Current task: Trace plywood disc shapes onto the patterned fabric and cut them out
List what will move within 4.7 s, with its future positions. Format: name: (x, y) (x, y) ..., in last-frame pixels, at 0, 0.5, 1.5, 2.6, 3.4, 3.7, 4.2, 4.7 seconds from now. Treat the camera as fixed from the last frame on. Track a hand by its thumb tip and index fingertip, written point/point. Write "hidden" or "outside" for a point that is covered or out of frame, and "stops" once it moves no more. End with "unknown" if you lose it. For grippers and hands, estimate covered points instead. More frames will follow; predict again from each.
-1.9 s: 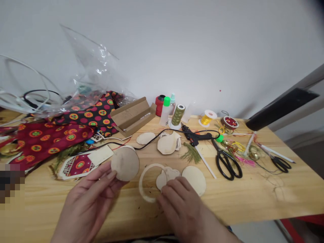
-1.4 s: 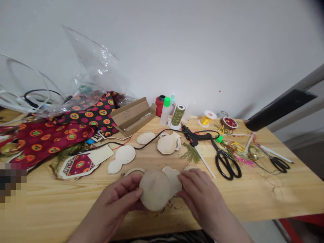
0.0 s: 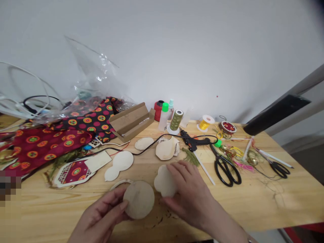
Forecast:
small plywood disc: (139, 199) (152, 171) (158, 204) (160, 203) (179, 181) (186, 180) (185, 180) (184, 177)
flower-shaped plywood piece: (166, 180) (167, 146) stops
left hand: (127, 198)/(132, 184) (145, 172)/(148, 165) (148, 199)/(154, 189) (151, 199)/(156, 191) (147, 200)/(148, 186) (150, 202)/(153, 181) (149, 198)/(154, 182) (119, 144)/(123, 139)
right hand: (166, 197)/(165, 168) (166, 154)/(167, 144) (186, 182)/(171, 167) (193, 175)/(179, 162) (178, 194)/(179, 169) (187, 190)/(184, 168) (189, 185)/(184, 175) (182, 185)/(181, 192)

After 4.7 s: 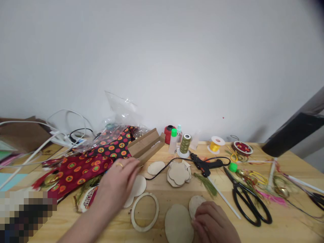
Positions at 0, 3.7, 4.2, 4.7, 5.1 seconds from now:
black patterned fabric: (115, 146) (166, 207) outside outside outside
right hand: (197, 218)/(197, 227) (232, 239)/(224, 215) outside outside outside

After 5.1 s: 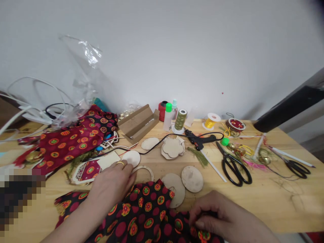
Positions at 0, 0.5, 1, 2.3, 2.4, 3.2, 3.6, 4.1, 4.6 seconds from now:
small plywood disc: (192, 179) (192, 179) (192, 179) (192, 179) (192, 177) (175, 175) (187, 172) stops
large plywood disc: (173, 190) (173, 190) (173, 190) (173, 190) (173, 190) (163, 171) stops
plywood ring: (141, 178) (142, 180) (130, 160) (119, 142) stops
gourd-shaped plywood piece: (130, 160) (131, 158) (130, 160) (122, 146) stops
left hand: (133, 171)/(129, 174) (134, 168)/(134, 168) (133, 166)/(127, 164) (161, 208)/(159, 216) (162, 205)/(160, 209) (153, 181)/(157, 179) (153, 187)/(158, 181) (149, 188)/(154, 180) (158, 195)/(169, 180)
right hand: (199, 224)/(189, 228) (197, 224)/(187, 228) (195, 219)/(186, 225) (198, 192)/(198, 199) (197, 186)/(195, 174) (178, 185)/(176, 163) (190, 181)/(186, 160) (191, 209)/(186, 185) (193, 186)/(188, 177)

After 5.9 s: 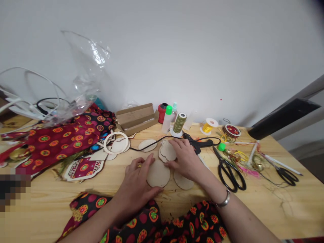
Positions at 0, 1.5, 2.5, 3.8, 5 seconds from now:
large plywood disc: (158, 173) (152, 165) (156, 166) (159, 174) (153, 166)
flower-shaped plywood piece: (169, 151) (160, 161) (157, 166) (161, 173) (155, 165)
left hand: (157, 183)/(154, 156) (147, 160)/(154, 151) (149, 162)/(156, 154) (156, 175)/(162, 162) (149, 167)/(155, 154)
right hand: (167, 162)/(169, 141) (159, 177)/(160, 149) (157, 182)/(157, 154) (168, 156)/(165, 153) (165, 161)/(162, 161)

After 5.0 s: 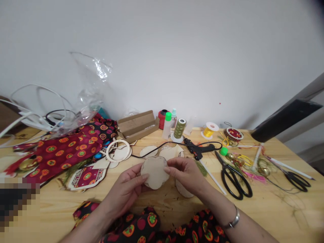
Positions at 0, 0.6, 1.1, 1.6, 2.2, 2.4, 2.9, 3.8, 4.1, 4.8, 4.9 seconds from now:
large plywood disc: (154, 173) (155, 173) (154, 173) (154, 174) (151, 172) (151, 172) (153, 171) (154, 173) (155, 178) (157, 198) (157, 198)
flower-shaped plywood piece: (155, 172) (157, 173) (158, 173) (156, 165) (152, 167) (153, 167) (155, 169) (162, 165) (156, 176) (161, 193) (161, 194)
left hand: (150, 174)/(155, 161) (147, 167)/(154, 162) (148, 166)/(154, 163) (148, 166)/(154, 164) (143, 163)/(149, 159) (144, 165)/(151, 160) (146, 166)/(152, 159) (149, 168)/(155, 161) (152, 173)/(157, 165) (158, 187)/(165, 178) (158, 187)/(165, 179)
right hand: (165, 167)/(163, 168) (167, 167)/(164, 169) (167, 170)/(167, 168) (170, 173)/(164, 171) (163, 181)/(158, 176) (163, 181)/(157, 176) (171, 165)/(167, 163) (172, 158)/(173, 162) (165, 169)/(168, 173) (168, 169)/(168, 148) (168, 168)/(168, 148)

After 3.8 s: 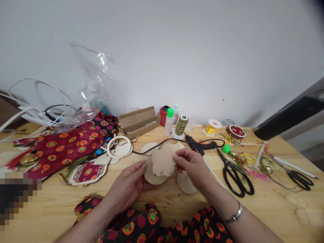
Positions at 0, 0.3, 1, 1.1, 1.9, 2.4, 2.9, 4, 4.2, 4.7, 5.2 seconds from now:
large plywood disc: (155, 170) (156, 175) (158, 194) (158, 195) (156, 188) (155, 189) (154, 189) (168, 175) stops
plywood ring: (118, 146) (118, 146) (118, 146) (118, 146) (118, 146) (118, 146) (118, 146) (118, 146) (116, 145) (117, 140) (135, 137)
flower-shaped plywood piece: (164, 161) (157, 172) (162, 190) (162, 190) (158, 184) (157, 184) (156, 185) (169, 172) stops
solid fan-shaped plywood piece: (174, 147) (174, 147) (169, 154) (169, 154) (185, 143) (164, 145) (153, 139) stops
thin fan-shaped plywood frame: hidden hidden hidden hidden hidden hidden hidden hidden (123, 139) (124, 135) (136, 126)
left hand: (150, 165)/(156, 158) (153, 170)/(158, 161) (159, 184)/(167, 175) (159, 184)/(167, 175) (155, 177)/(161, 171) (155, 180)/(162, 175) (155, 180)/(161, 176) (140, 138)/(138, 144) (138, 138)/(138, 140) (130, 124)/(127, 129) (133, 118)/(131, 124)
right hand: (173, 155)/(174, 159) (167, 166)/(170, 170) (169, 166)/(169, 145) (170, 165)/(170, 145) (193, 134)/(181, 139) (163, 146)/(162, 145) (141, 143)/(148, 141) (176, 159)/(172, 154) (175, 159)/(170, 158) (174, 161)/(169, 163) (174, 161)/(169, 160)

